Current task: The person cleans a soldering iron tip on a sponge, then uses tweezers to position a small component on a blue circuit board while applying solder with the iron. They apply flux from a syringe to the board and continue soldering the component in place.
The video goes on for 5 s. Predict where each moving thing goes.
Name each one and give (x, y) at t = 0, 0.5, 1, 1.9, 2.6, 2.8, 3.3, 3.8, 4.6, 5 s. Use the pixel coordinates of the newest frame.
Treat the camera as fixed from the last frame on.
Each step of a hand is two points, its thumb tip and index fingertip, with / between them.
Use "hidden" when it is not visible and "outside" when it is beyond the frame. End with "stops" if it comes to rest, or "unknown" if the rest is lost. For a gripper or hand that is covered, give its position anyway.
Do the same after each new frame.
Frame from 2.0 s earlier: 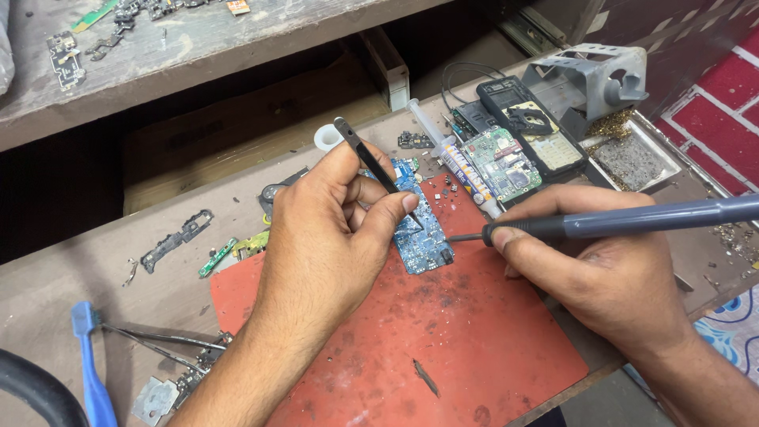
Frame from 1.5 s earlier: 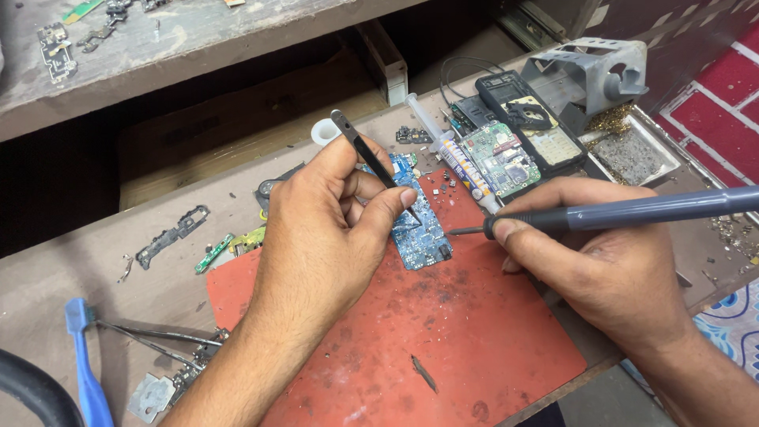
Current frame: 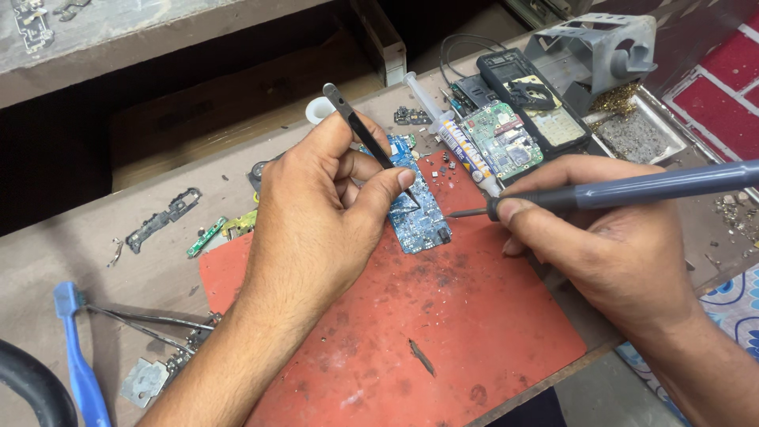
blue-grey soldering iron: (605, 193) (607, 194) (609, 198) (598, 206) stops
right hand: (509, 205)/(505, 202) (508, 205)/(504, 201) (509, 207)/(503, 198) (487, 227)/(480, 205) (490, 217)/(483, 200) (490, 225)/(483, 203) (487, 225)/(482, 203) (488, 220)/(482, 197) (489, 223)/(485, 203) (489, 225)/(485, 205)

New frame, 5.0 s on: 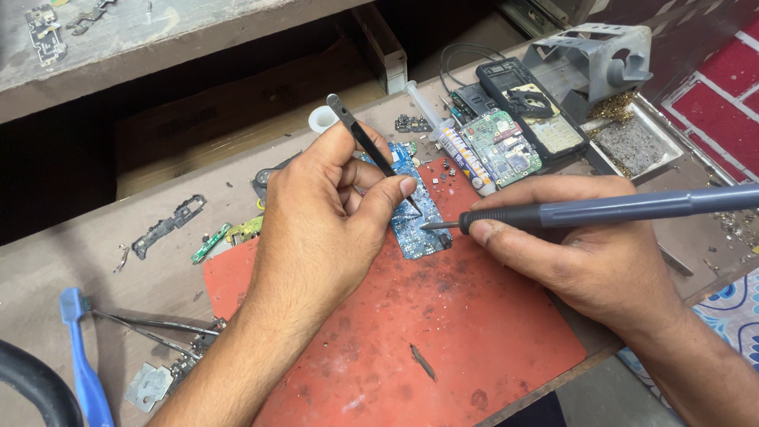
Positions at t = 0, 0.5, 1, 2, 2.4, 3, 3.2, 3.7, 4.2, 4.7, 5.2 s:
right hand: (487, 231)/(483, 212) (490, 230)/(484, 215) (488, 232)/(481, 214) (489, 229)/(482, 211) (497, 235)/(490, 219) (501, 242)/(493, 229) (498, 241)/(491, 230) (499, 242)/(489, 229) (502, 242)/(491, 229) (499, 242)/(489, 229) (505, 230)/(497, 220)

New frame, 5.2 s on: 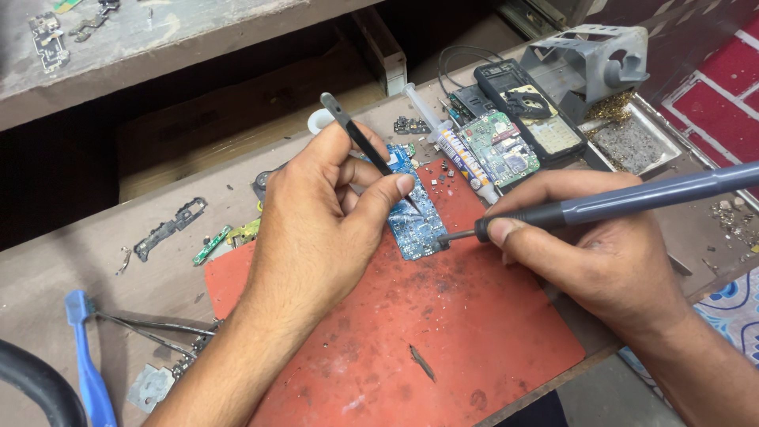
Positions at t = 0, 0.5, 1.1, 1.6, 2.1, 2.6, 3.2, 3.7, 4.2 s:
blue-grey soldering iron: (599, 206) (604, 199) (611, 198) (610, 199) (612, 199) (664, 185) (676, 182) (707, 185) (685, 183)
black tweezers: (369, 152) (350, 199) (352, 205) (356, 218) (359, 228) (359, 238) stops
flux paste syringe: (451, 145) (451, 145) (451, 145) (451, 145) (451, 145) (458, 151) (465, 154) (451, 83) (452, 96)
left hand: (400, 179)/(381, 170) (367, 203)/(332, 172) (360, 204)/(334, 192) (364, 223)/(335, 238) (370, 226)/(335, 223) (445, 105)/(412, 86) (456, 105)/(417, 94) (440, 44)/(414, 75) (456, 113)/outside
right hand: (502, 231)/(494, 221) (504, 210)/(494, 204) (508, 205)/(498, 199) (506, 207)/(495, 199) (506, 207)/(497, 199) (588, 159)/(564, 154) (608, 153)/(583, 141) (651, 146)/(623, 140) (622, 149)/(595, 149)

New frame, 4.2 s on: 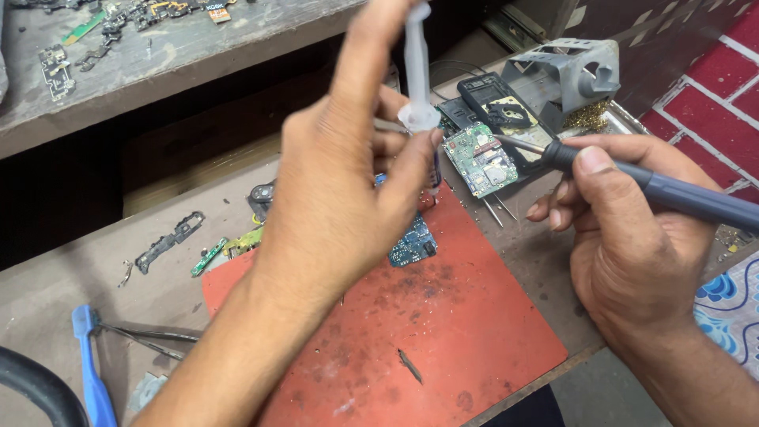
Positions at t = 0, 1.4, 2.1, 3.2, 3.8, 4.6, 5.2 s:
blue-grey soldering iron: (652, 189) (577, 208) stops
flux paste syringe: (421, 116) (331, 174) (337, 178) stops
left hand: (429, 131)/outside (353, 197)/(247, 79) (352, 189)/(263, 82) (359, 188)/(272, 80) stops
right hand: (592, 158)/(568, 159) (486, 218)/(475, 215) stops

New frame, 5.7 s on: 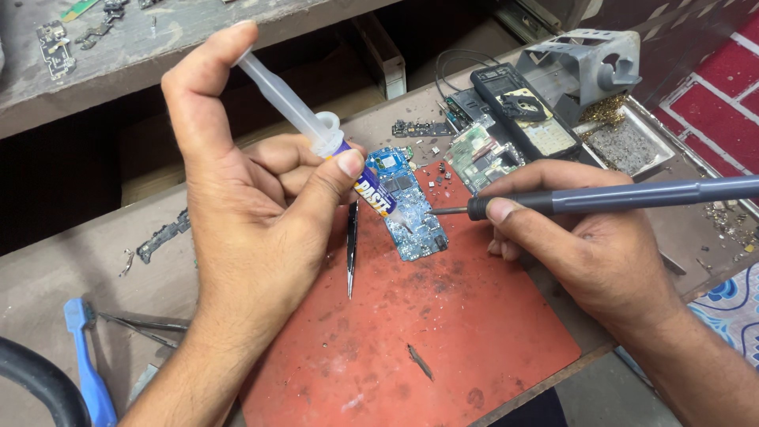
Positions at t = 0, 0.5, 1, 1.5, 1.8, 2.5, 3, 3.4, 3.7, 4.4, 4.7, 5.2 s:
flux paste syringe: (330, 142) (337, 148) (343, 152) (337, 148) (355, 153) (360, 154) (361, 154) (364, 157) (341, 162) (337, 166) stops
left hand: (347, 159)/(239, 38) (352, 164)/(257, 47) (357, 164)/(259, 48) (358, 158)/(246, 36) (367, 167)/(262, 62) (374, 169)/(277, 64) (376, 166)/(277, 59) (376, 168)/(278, 58) (354, 180)/(251, 57) (352, 182)/(250, 64) (352, 182)/(252, 61) (345, 184)/(245, 65)

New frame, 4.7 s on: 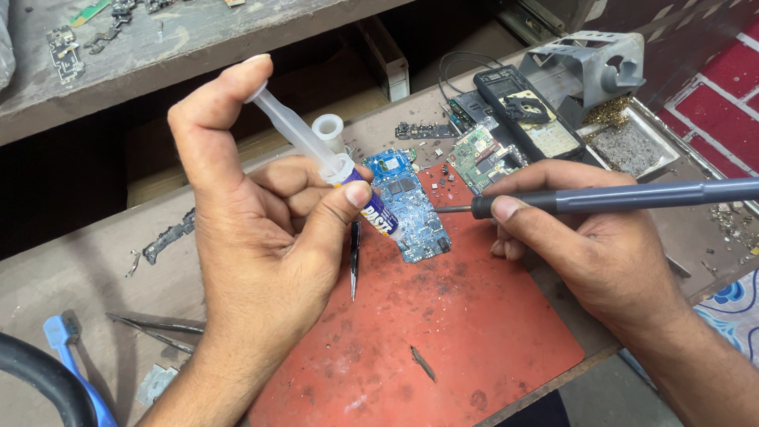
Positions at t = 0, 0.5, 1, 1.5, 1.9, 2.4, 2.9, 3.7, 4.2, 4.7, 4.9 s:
flux paste syringe: (337, 168) (336, 167) (334, 164) (337, 161) (341, 161) (340, 162) (337, 160) (309, 102) (306, 98) (389, 92) (402, 106)
left hand: (355, 184)/(256, 64) (348, 186)/(249, 68) (348, 179)/(246, 55) (347, 182)/(251, 63) (350, 182)/(253, 65) (347, 180)/(254, 60) (348, 175)/(253, 48) (330, 122)/outside (326, 117)/outside (370, 120)/(394, 38) (382, 120)/(403, 62)

